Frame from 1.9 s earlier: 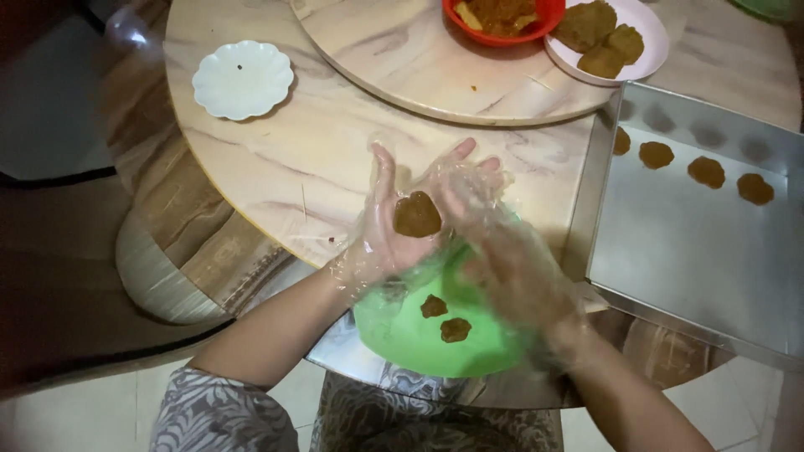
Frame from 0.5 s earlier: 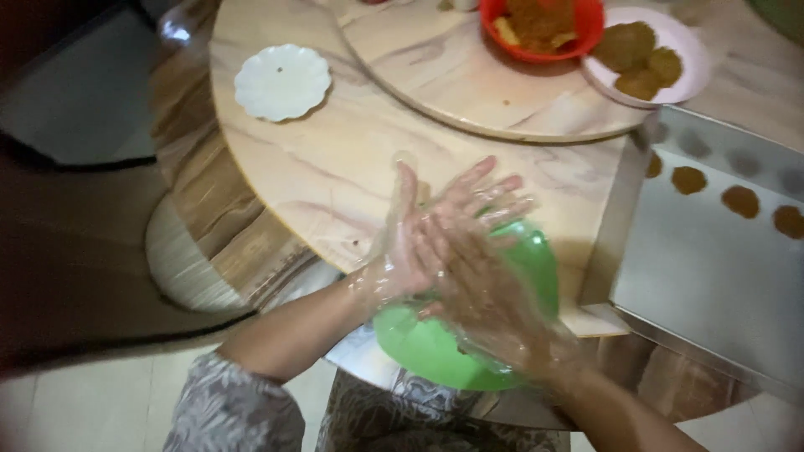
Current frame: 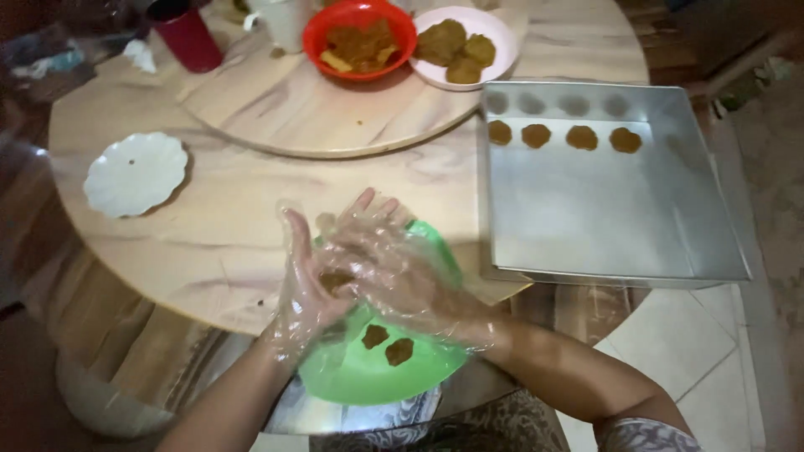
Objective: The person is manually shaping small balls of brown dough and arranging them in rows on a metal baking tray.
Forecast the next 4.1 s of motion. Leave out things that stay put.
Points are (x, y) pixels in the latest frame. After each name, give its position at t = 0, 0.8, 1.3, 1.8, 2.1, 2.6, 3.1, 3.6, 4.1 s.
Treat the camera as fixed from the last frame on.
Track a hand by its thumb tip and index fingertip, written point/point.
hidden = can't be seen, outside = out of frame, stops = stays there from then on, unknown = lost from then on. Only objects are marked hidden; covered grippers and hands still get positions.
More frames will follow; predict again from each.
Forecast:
flattened brown dough piece: (337, 279) (333, 274) (330, 272) (320, 264) (324, 266) (318, 263) (311, 260) (314, 258) hidden
left hand: (291, 208)/(378, 181) (284, 195)/(380, 166) (289, 248)/(331, 212) (253, 206)/(336, 169) (259, 205)/(351, 171) (254, 199)/(343, 163) (251, 195)/(341, 163) (260, 197)/(348, 168) (258, 199)/(351, 170)
right hand: (339, 278)/(329, 256) (340, 330)/(322, 272) (358, 270)/(330, 249) (372, 281)/(343, 236) (342, 261)/(310, 252) (320, 331)/(298, 263) (333, 306)/(304, 243) (329, 272)/(286, 257) (319, 347)/(311, 280)

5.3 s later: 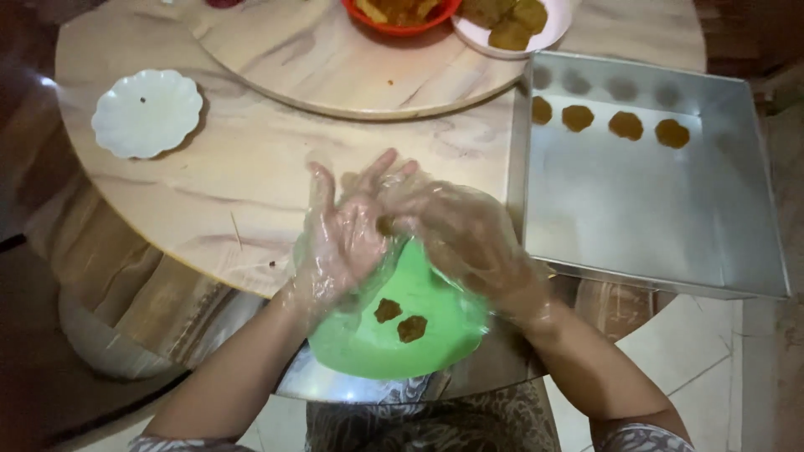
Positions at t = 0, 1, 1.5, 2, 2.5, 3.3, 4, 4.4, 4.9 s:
flattened brown dough piece: (386, 225) (345, 225) (351, 233) (347, 235) (349, 254) (342, 229) (342, 238) (355, 248) hidden
left hand: (307, 172)/(390, 152) (277, 159)/(373, 127) (284, 162)/(380, 133) (284, 166)/(382, 135) (299, 166)/(393, 147) (290, 171)/(392, 151) (310, 167)/(415, 160) (326, 175)/(421, 172) (324, 176)/(399, 178)
right hand: (413, 229)/(398, 239) (383, 340)/(376, 232) (378, 365)/(401, 304) (362, 337)/(348, 273) (347, 276)/(327, 235) (403, 232)/(379, 224) (382, 246)/(333, 251) (365, 260)/(348, 230) (389, 258)/(392, 258)

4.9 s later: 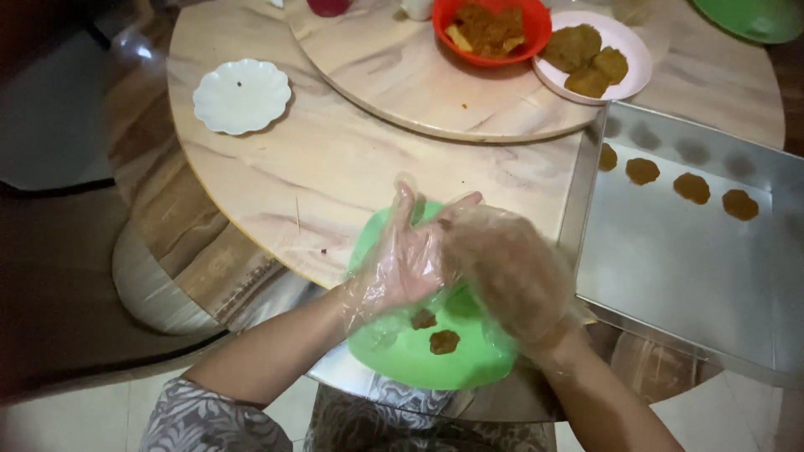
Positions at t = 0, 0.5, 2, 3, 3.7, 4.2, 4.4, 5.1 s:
flattened brown dough piece: hidden hidden (401, 249) (419, 285) (403, 243) (404, 242) (406, 260) (411, 258)
left hand: (396, 183)/(468, 198) (380, 177)/(474, 178) (373, 172)/(468, 171) (411, 200)/(491, 208) (356, 169)/(450, 167) (354, 170)/(447, 160) (364, 173)/(461, 171) (372, 182)/(467, 180)
right hand: (445, 271)/(450, 271) (385, 330)/(383, 247) (398, 364)/(389, 275) (426, 280)/(417, 251) (418, 314)/(417, 252) (429, 269)/(431, 220) (444, 270)/(409, 252) (423, 281)/(417, 230)

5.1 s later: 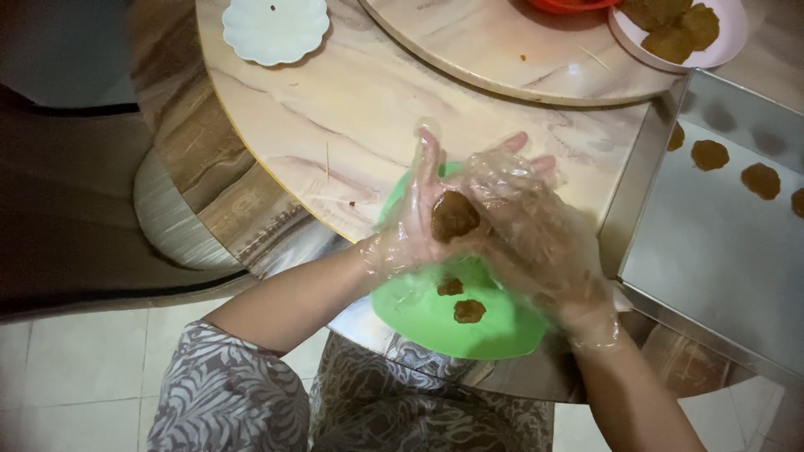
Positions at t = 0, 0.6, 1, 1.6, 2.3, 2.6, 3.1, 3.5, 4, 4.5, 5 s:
flattened brown dough piece: (454, 216) (447, 219) (449, 212) (443, 201) (445, 204) (441, 217) (464, 238) (509, 189) (463, 196) (421, 202) (446, 229)
left hand: (422, 126)/(526, 137) (421, 124)/(514, 127) (410, 121)/(516, 123) (397, 116)/(502, 108) (405, 116)/(507, 113) (419, 120)/(520, 124) (451, 129)/(548, 177) (434, 138)/(526, 145) (400, 120)/(502, 110) (388, 110)/(492, 98) (436, 138)/(528, 158)
right hand: (464, 242)/(466, 186) (452, 225)/(438, 229) (476, 266)/(478, 199) (453, 220)/(465, 218) (454, 250)/(466, 174) (441, 256)/(447, 186) (454, 242)/(457, 211) (496, 219)/(497, 191) (409, 289)/(413, 205) (426, 285)/(420, 197) (452, 242)/(450, 212)

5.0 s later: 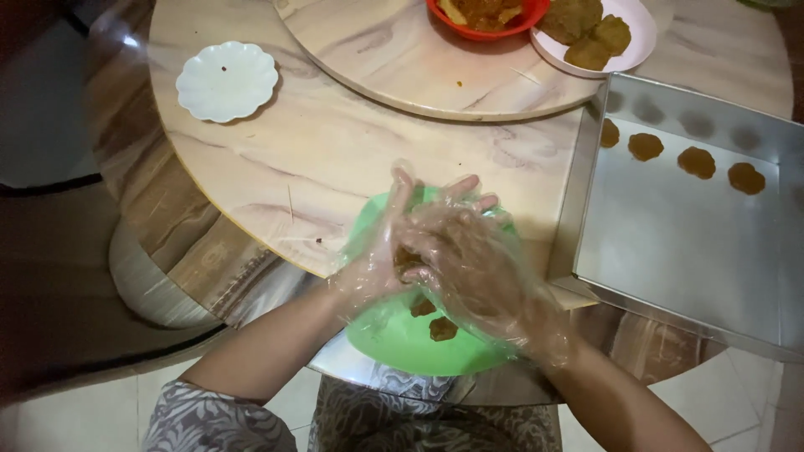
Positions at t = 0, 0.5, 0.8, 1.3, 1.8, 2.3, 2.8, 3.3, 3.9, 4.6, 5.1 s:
flattened brown dough piece: (407, 257) (436, 231) (420, 236) (391, 246) (410, 253) (404, 250) (403, 253) (424, 257) (383, 230) (387, 244) (378, 249)
left hand: (382, 174)/(472, 180) (374, 171)/(460, 167) (350, 168)/(448, 150) (340, 156)/(443, 136) (381, 152)/(465, 161) (372, 141)/(457, 154) (361, 156)/(454, 150) (380, 158)/(469, 168) (355, 166)/(451, 153) (357, 163)/(456, 152) (359, 162)/(458, 155)
right hand: (416, 269)/(410, 240) (434, 264)/(419, 248) (416, 295)/(403, 235) (406, 304)/(375, 223) (414, 261)/(413, 216) (407, 269)/(395, 218) (393, 273)/(392, 222) (419, 262)/(411, 216) (383, 297)/(378, 238) (416, 307)/(386, 232) (396, 319)/(370, 246)

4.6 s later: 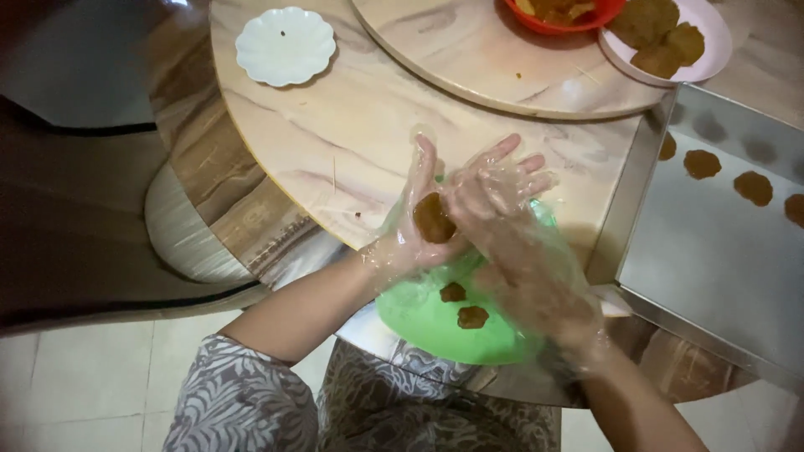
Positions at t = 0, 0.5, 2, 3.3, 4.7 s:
flattened brown dough piece: (435, 217) (427, 220) hidden (448, 203) (489, 211)
left hand: (420, 132)/(517, 136) (422, 132)/(517, 139) (417, 145)/(515, 145) (417, 150)/(514, 145) (442, 143)/(532, 156)
right hand: (467, 278)/(446, 201) (439, 289)/(422, 216) (439, 266)/(434, 214) (428, 276)/(442, 226) (474, 237)/(473, 225)

